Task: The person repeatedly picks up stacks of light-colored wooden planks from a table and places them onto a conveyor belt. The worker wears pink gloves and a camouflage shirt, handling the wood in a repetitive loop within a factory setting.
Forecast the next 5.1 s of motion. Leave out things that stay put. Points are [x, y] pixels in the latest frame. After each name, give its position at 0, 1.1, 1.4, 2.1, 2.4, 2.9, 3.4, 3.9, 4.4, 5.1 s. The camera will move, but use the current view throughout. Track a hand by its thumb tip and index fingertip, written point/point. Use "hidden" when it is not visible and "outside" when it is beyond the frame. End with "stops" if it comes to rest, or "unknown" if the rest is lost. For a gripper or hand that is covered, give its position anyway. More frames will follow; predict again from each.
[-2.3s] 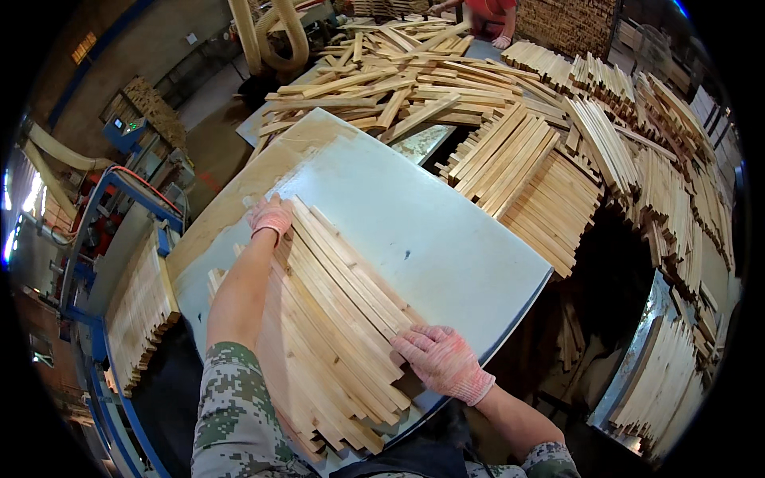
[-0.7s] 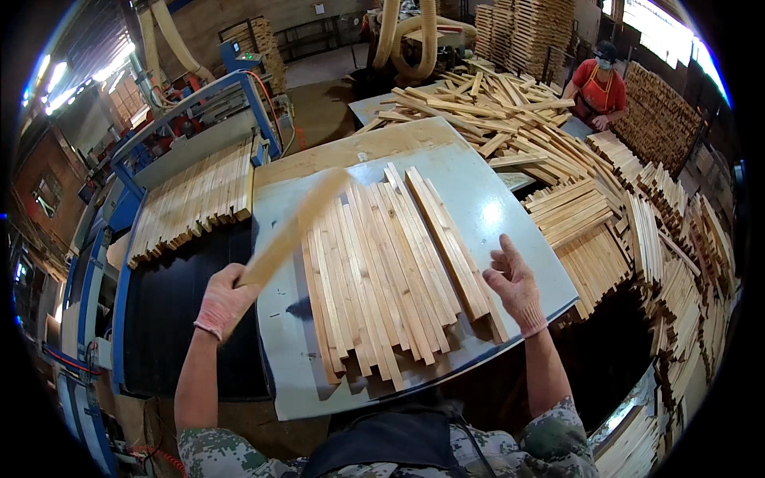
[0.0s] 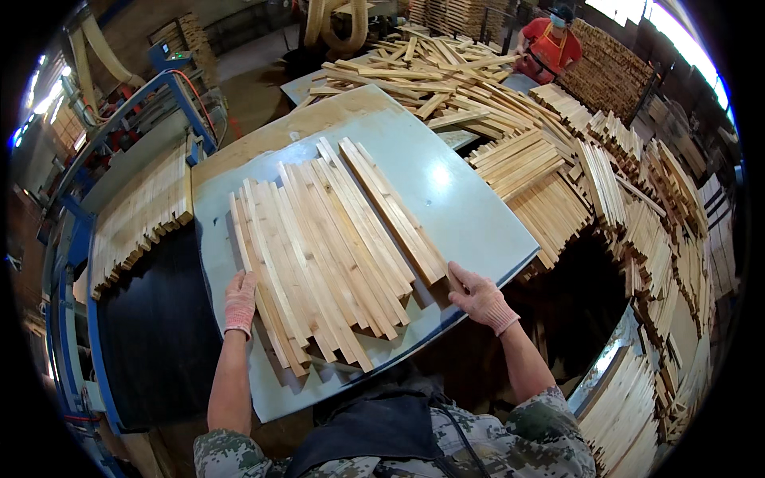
wide bunch of wooden planks: [335, 253] [330, 249] [331, 245] [331, 241] [330, 241] [331, 242] [328, 252] [320, 253] stops
left hand: [250, 274]/[246, 270] [268, 288]/[259, 280] [266, 281]/[258, 275] [266, 279]/[258, 274] [265, 279]/[259, 274] [266, 279]/[260, 275] [264, 285]/[258, 280] [259, 287]/[254, 282] [254, 289]/[252, 282] [253, 290]/[251, 285]
right hand: [454, 297]/[454, 261] [380, 184]/[398, 188] [381, 184]/[399, 186] [384, 184]/[401, 180] [384, 184]/[400, 178] [385, 185]/[400, 181] [380, 191]/[397, 185] [376, 192]/[394, 194] [373, 193]/[391, 195] [370, 193]/[388, 196]

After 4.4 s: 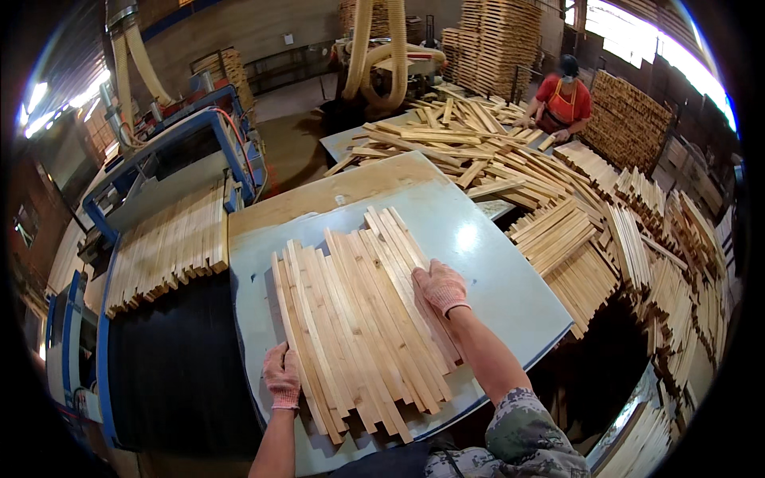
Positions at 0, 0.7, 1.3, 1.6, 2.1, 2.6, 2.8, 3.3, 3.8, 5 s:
wide bunch of wooden planks: [361, 323] [360, 320] [361, 319] [360, 320] [365, 321] [364, 322] [338, 330] [186, 369] [138, 370] hidden
left hand: [291, 353]/[288, 345] [288, 353]/[286, 347] [293, 353]/[288, 346] [293, 353]/[289, 346] [298, 348]/[294, 341] [342, 363]/[307, 339] [315, 372]/[284, 344] [171, 394]/[154, 378] outside [393, 451]/[388, 451]
right hand: [419, 269]/[435, 270] [416, 270]/[432, 272] [419, 269]/[435, 273] [419, 269]/[435, 275] [425, 266]/[437, 266] [437, 283]/[454, 294] [417, 302]/[435, 309] [230, 373]/[251, 369] [159, 366]/[173, 370] outside

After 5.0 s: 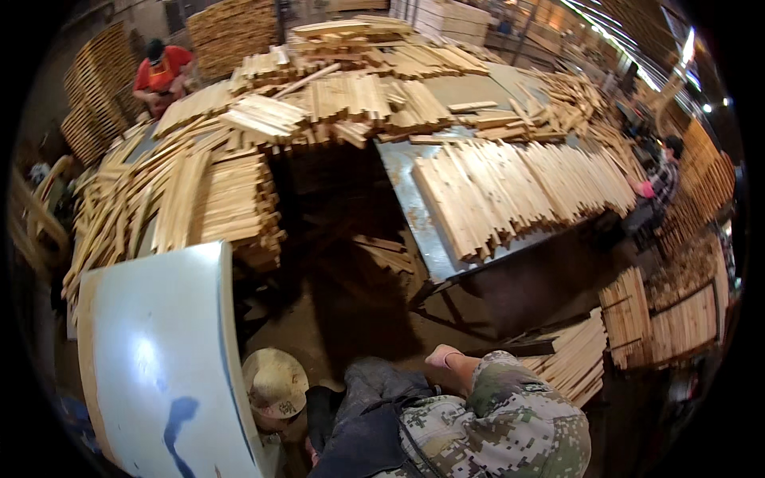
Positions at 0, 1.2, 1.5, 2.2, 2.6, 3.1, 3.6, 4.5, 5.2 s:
bunch of pale wooden planks: [265, 117] [265, 117] [265, 117] [264, 122] [262, 117] [227, 114] [156, 227] [190, 458] hidden
left hand: [322, 429]/[324, 431] [295, 210]/[298, 212] [263, 155]/[261, 160] [267, 137]/[249, 143] [264, 119]/[251, 126] [240, 122]/[216, 135] [176, 246]/[158, 269] outside [174, 173]/[168, 171]
right hand: [428, 360]/[436, 362] [346, 212]/[346, 215] [296, 146]/[296, 150] [278, 114]/[289, 117] [277, 113]/[290, 120] [250, 110]/[261, 113] [170, 202]/[172, 200] [213, 391]/[212, 397] [285, 141]/[278, 152]

